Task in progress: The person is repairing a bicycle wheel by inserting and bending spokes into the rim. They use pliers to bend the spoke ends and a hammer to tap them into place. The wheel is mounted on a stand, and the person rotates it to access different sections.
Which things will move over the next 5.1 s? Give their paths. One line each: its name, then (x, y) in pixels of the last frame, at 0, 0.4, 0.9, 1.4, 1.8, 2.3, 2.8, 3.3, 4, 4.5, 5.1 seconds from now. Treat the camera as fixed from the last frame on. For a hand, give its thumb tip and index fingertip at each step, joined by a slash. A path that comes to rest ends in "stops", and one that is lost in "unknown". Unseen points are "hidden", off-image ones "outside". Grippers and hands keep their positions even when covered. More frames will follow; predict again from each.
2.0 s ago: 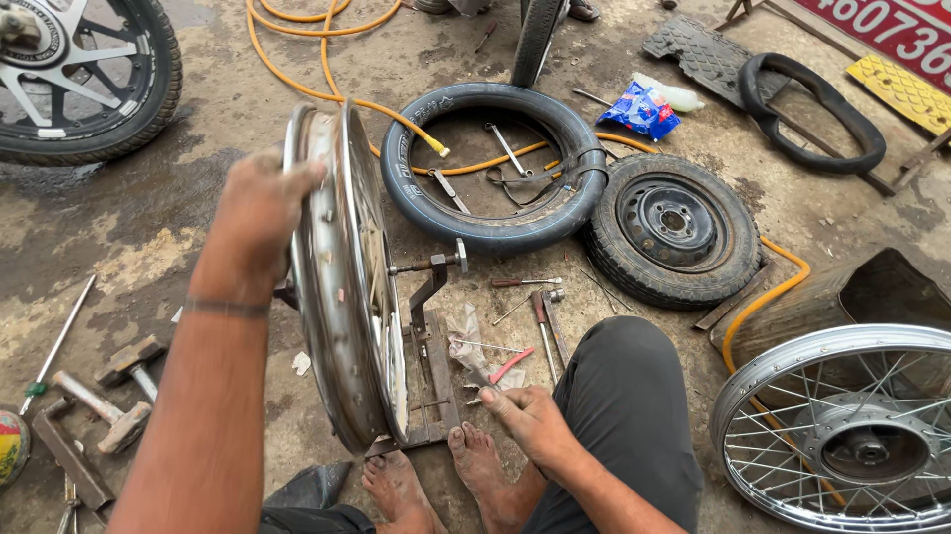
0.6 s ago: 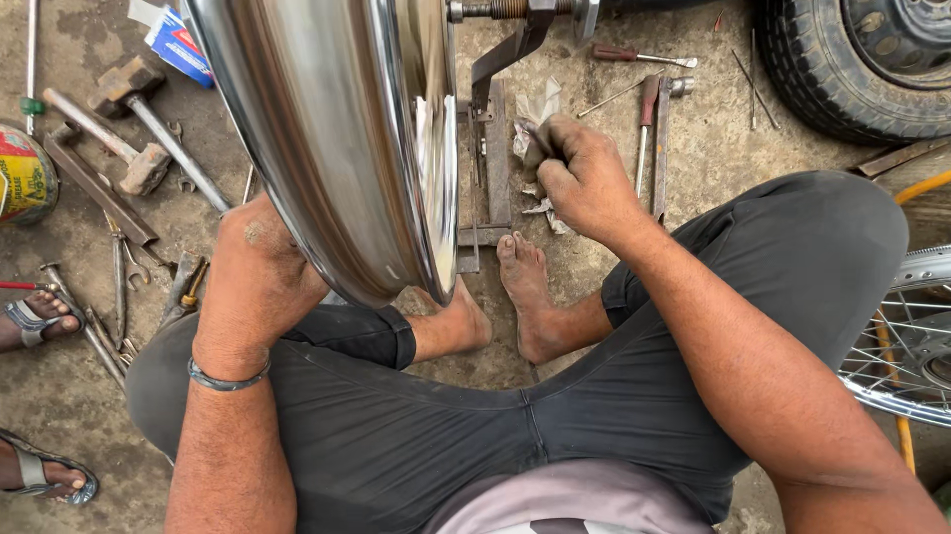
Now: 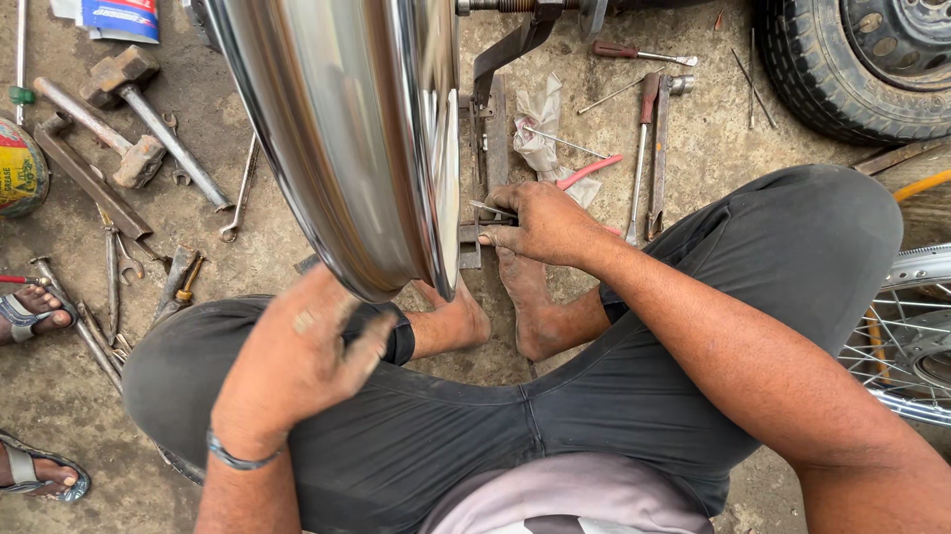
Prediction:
rusty chrome spoked wheel: (349, 119) (341, 130) (343, 136) (349, 135) (365, 155) (331, 77) (340, 66) (332, 40) stops
small flat metal spoke wrench: (490, 209) (484, 212) (488, 215) (491, 218) (488, 205) (456, 199) hidden hidden hidden (424, 171) (420, 165)
left hand: (388, 326)/(392, 273) (407, 310)/(401, 280) (407, 298)/(408, 275) (402, 294)/(398, 272) (355, 252)/(323, 201) (351, 225)/(351, 191) (348, 213)/(341, 193) (353, 219)/(354, 206) (355, 214)/(349, 193) (343, 196)/(345, 177) (353, 200)/(359, 183)
right hand: (485, 245)/(495, 217) (481, 247)/(489, 216) (483, 245)/(487, 211) (485, 250)/(489, 208) (511, 224)/(502, 202) (490, 205)/(488, 182) (410, 188)/(420, 155) (434, 191)/(483, 171) (414, 174)/(431, 133) (389, 210)/(446, 234) (441, 183)/(455, 181)

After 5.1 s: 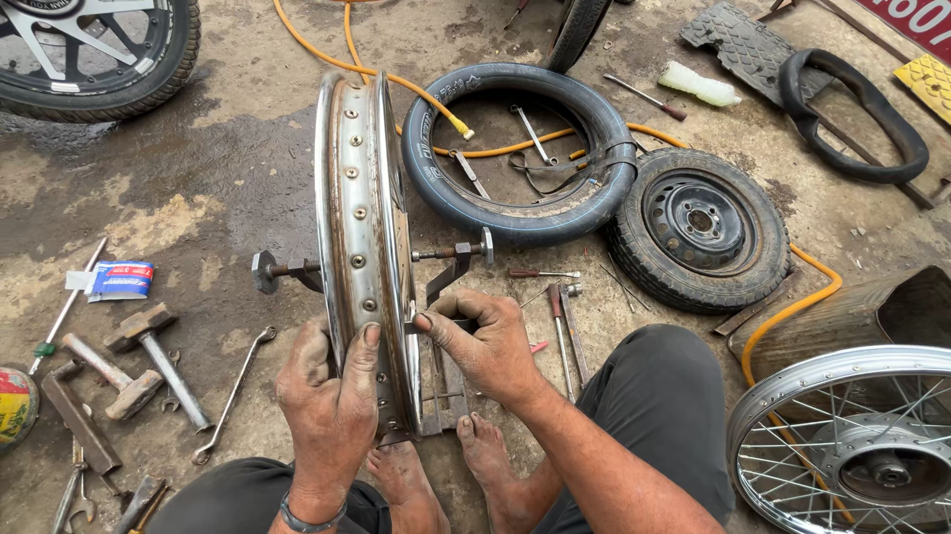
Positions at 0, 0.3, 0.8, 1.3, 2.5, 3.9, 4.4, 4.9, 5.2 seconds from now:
rusty chrome spoked wheel: (366, 255) (364, 260) (367, 252) (357, 254) (370, 264) (376, 264) (385, 261) (364, 257) (364, 257)
small flat metal spoke wrench: (412, 316) (418, 321) (428, 329) (437, 337) (437, 304) (470, 342) (537, 317) (462, 378) (449, 391)
left hand: (373, 339)/(373, 330) (380, 340)/(379, 335) (385, 340)/(388, 331) (382, 342)/(391, 339) (385, 340)/(393, 341) (355, 105)/(350, 133) (317, 422)/(316, 395) (310, 403)/(305, 384) (308, 424)/(306, 407)
right hand: (425, 324)/(433, 324) (415, 318)/(424, 317) (420, 287)/(430, 298) (463, 308)/(473, 343) (437, 267)/(448, 305) (499, 334)/(485, 329) (528, 328)/(520, 314) (449, 404)/(465, 384) (440, 426)/(455, 394)

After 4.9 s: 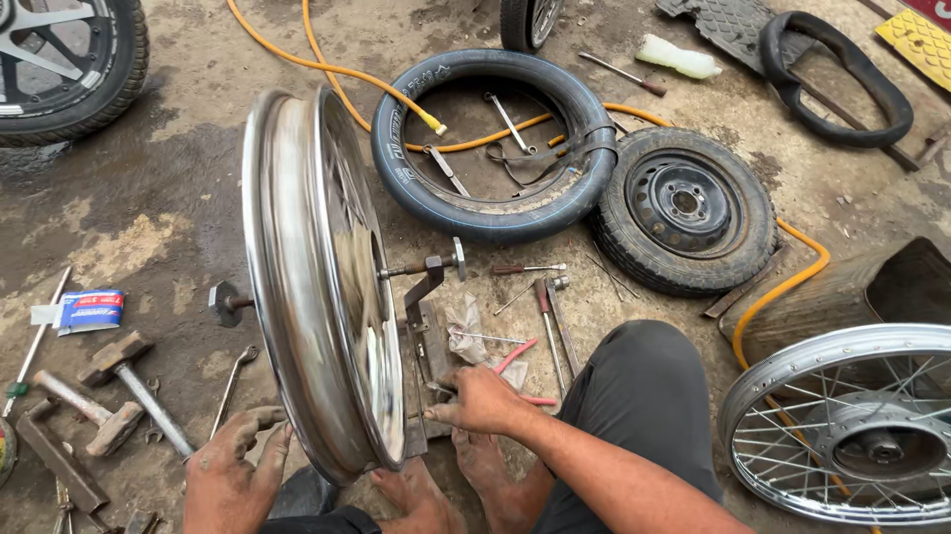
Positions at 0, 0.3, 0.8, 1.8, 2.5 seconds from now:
small flat metal spoke wrench: (441, 389) (430, 403) (441, 406) (426, 404) (424, 405)
left hand: (283, 434)/(275, 415) (282, 456)/(278, 439) (340, 507)/(329, 469) (342, 516)/(339, 457) (345, 518)/(343, 481)
right hand: (429, 417)/(446, 393) (422, 440)/(437, 404) (420, 444)/(436, 408) (423, 427)/(427, 402) (424, 420)/(423, 398)

